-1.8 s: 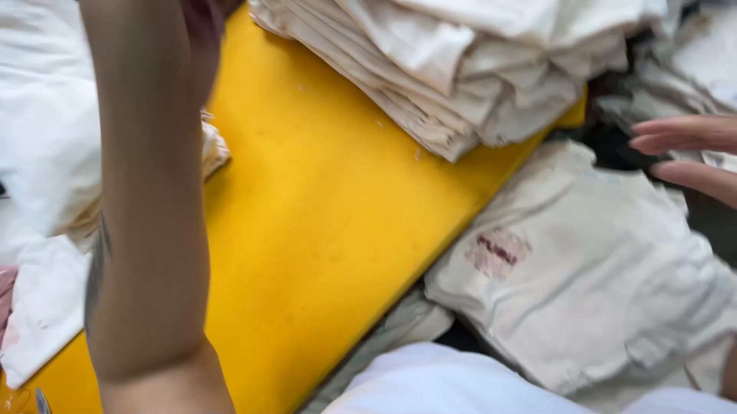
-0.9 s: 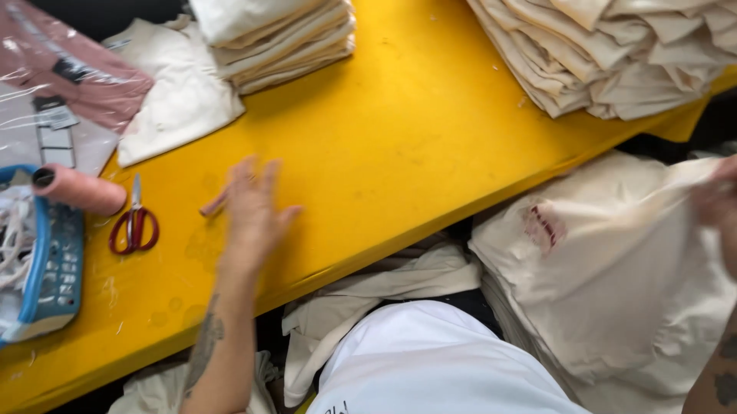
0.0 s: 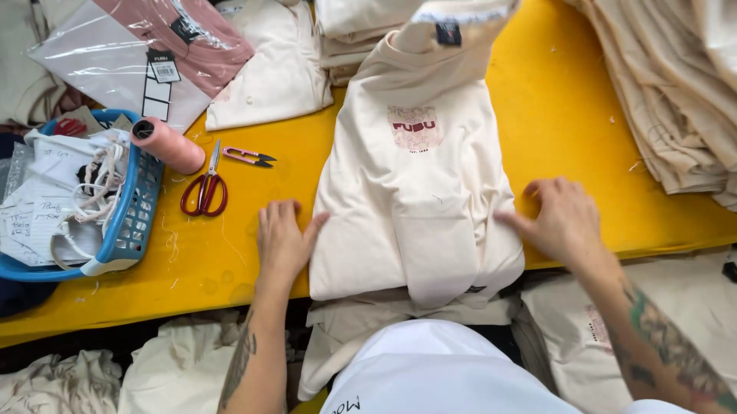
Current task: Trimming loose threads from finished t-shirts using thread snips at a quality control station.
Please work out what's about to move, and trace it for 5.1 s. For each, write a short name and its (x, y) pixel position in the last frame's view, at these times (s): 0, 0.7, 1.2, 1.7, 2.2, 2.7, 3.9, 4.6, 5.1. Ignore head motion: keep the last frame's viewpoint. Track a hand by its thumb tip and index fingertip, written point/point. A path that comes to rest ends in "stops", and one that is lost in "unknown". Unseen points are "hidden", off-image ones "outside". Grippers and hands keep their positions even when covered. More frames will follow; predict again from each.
cream FUBU t-shirt: (417, 173) (425, 171) (426, 162) (429, 166) (429, 168) stops
left hand: (324, 215)/(301, 209) (295, 189)/(278, 173) (287, 205)/(280, 188) (386, 254)/(382, 257) (365, 266)/(368, 255) (336, 332)/(333, 332) (376, 256)/(379, 245) (305, 226)/(299, 219) (260, 203)/(258, 202)
right hand: (499, 207)/(529, 203) (545, 184)/(574, 168) (565, 185)/(586, 152) (473, 221)/(477, 207) (466, 222)/(466, 215) (418, 239)/(419, 229) (420, 208)/(424, 209) (449, 194)/(455, 162) unknown

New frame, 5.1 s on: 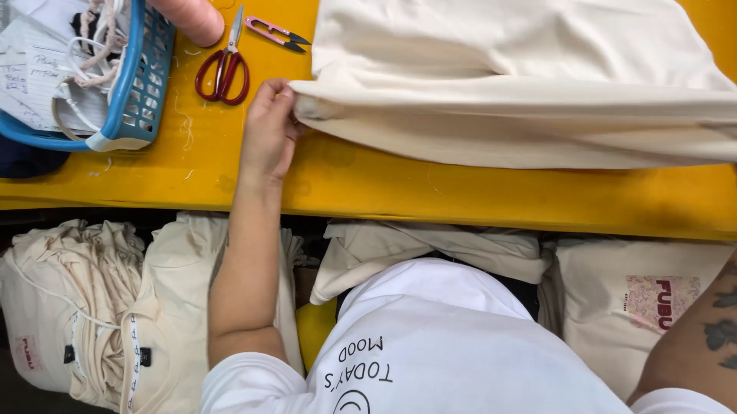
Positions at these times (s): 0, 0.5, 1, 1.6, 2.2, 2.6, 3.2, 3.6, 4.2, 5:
cream FUBU t-shirt: (512, 86) (497, 49) (500, 50) (511, 53) (483, 66) (477, 65) (476, 69) stops
red-handled scissors: (226, 62) (226, 62) (232, 69) (329, 88) (326, 138) (310, 142) (314, 135) (313, 136) (313, 136) (329, 133)
left hand: (294, 96)/(291, 94) (323, 135)/(320, 113) (234, 93)/(216, 84) (339, 109)/(335, 90) (316, 166)/(322, 131) (281, 165)/(295, 133) (285, 159)/(298, 128) (284, 159)/(298, 130) (284, 155)/(295, 136) (298, 158)/(311, 133)

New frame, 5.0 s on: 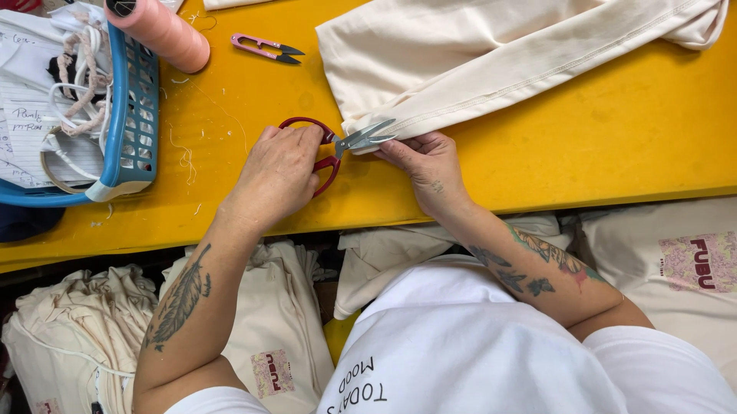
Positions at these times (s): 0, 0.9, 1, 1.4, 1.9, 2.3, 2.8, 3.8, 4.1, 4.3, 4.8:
cream FUBU t-shirt: (489, 58) (494, 58) (497, 56) (493, 57) (497, 59) (493, 60) (496, 58) (500, 54) (502, 52) (505, 51) (499, 51)
red-handled scissors: (336, 144) (340, 146) (338, 144) (338, 138) (353, 133) (353, 134) (354, 125) (368, 121) (379, 107) (385, 117) (379, 124)
left hand: (308, 174)/(318, 146) (307, 172)/(315, 152) (306, 172)/(312, 153) (306, 167)/(318, 139) (317, 161)/(331, 133) (317, 160)/(327, 138) (322, 154)/(336, 127) (339, 149)/(343, 125) (369, 140)/(367, 112) (373, 143)/(375, 122) (346, 151)/(364, 119)
right hand: (378, 142)/(382, 130) (376, 142)/(380, 129) (387, 137)/(392, 122) (405, 128)/(410, 114) (401, 133)/(406, 119) (400, 134)/(407, 122) (424, 120)/(430, 106) (421, 123)/(428, 106) (418, 124)/(424, 107) (431, 114)/(435, 101) (431, 121)/(437, 107)

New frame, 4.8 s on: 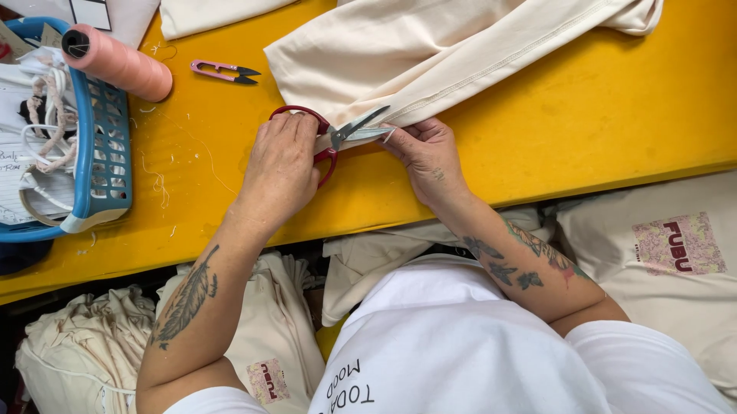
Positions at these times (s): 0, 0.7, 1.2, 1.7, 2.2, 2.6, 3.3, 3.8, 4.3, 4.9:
cream FUBU t-shirt: (438, 58) (436, 58) (436, 56) (438, 55) (440, 54) (441, 53) (445, 49) (443, 49) (442, 47) (450, 46)
red-handled scissors: (332, 137) (337, 135) (334, 136) (355, 121) (362, 116) (364, 115) (382, 108) (388, 96) (372, 112) (375, 93)
left hand: (303, 166)/(315, 134) (306, 162)/(318, 141) (303, 167)/(309, 146) (319, 152)/(329, 123) (325, 144)/(337, 122) (330, 144)/(337, 121) (344, 140)/(350, 117) (364, 138)/(368, 103) (334, 146)/(349, 113) (353, 132)/(353, 110)
right hand: (381, 130)/(387, 115) (382, 129)/(387, 117) (401, 111)/(407, 100) (405, 114)/(414, 100) (403, 115)/(411, 102) (426, 97)/(436, 83) (421, 98)/(431, 85) stops

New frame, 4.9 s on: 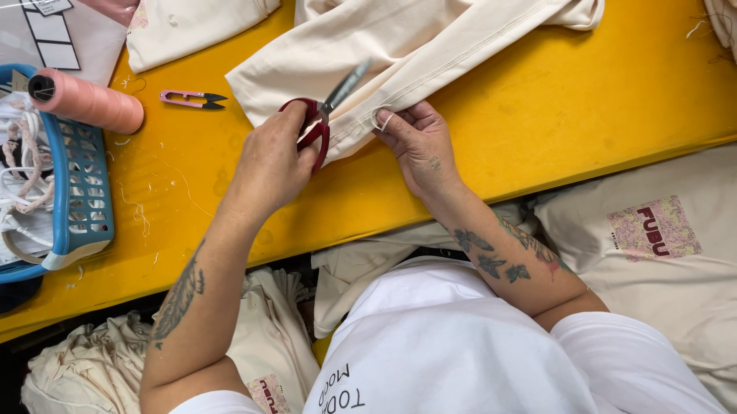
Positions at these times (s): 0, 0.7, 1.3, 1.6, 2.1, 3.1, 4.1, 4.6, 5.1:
cream FUBU t-shirt: (397, 58) (382, 74) (359, 80) (357, 103) (361, 107) (379, 36) (400, 101) (382, 109) (420, 111)
red-handled scissors: (324, 112) (234, 159) (188, 134) (292, 177) (288, 190) (156, 201) stops
left hand: (313, 148)/(311, 128) (232, 181)/(230, 160) (197, 157)/(190, 142) (316, 192)/(305, 157) (294, 222)/(290, 185) (118, 129)/(112, 107) (226, 187)/(227, 176) (113, 103)/(120, 97) unknown
right hand: (377, 114)/(386, 100) (445, 69)/(439, 67) (418, 109)/(417, 86) (356, 191)/(352, 163) (442, 191)/(427, 182) (625, 46)/(641, 34) (495, 153)/(485, 134) (451, 234)/(458, 226) (313, 190)/(307, 198)

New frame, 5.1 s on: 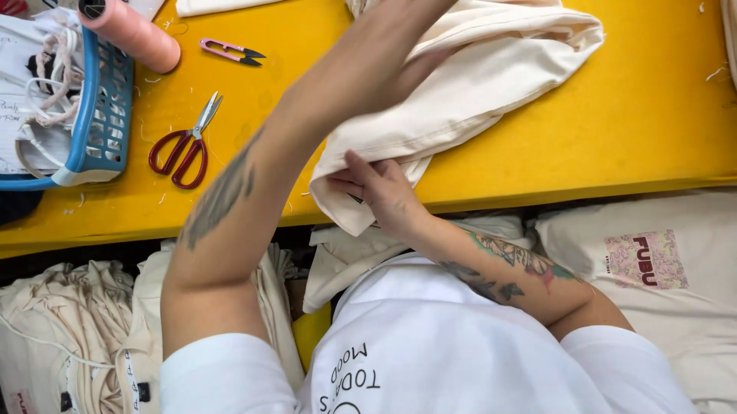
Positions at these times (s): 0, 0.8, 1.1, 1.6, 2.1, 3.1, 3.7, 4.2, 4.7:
cream FUBU t-shirt: (461, 98) (436, 92) (439, 94) (432, 85) stops
red-handled scissors: (190, 141) (191, 135) (212, 119) (285, 144) (327, 140) (351, 133) (353, 134) (354, 131) (372, 126)
right hand: (344, 154)/(334, 163) (438, 128)/(431, 119) (446, 127)/(451, 107) (430, 122)/(430, 110) (392, 131)/(404, 115) (398, 135)/(409, 120) (397, 132)/(407, 120) (421, 118)/(430, 109) (418, 125)/(428, 114)

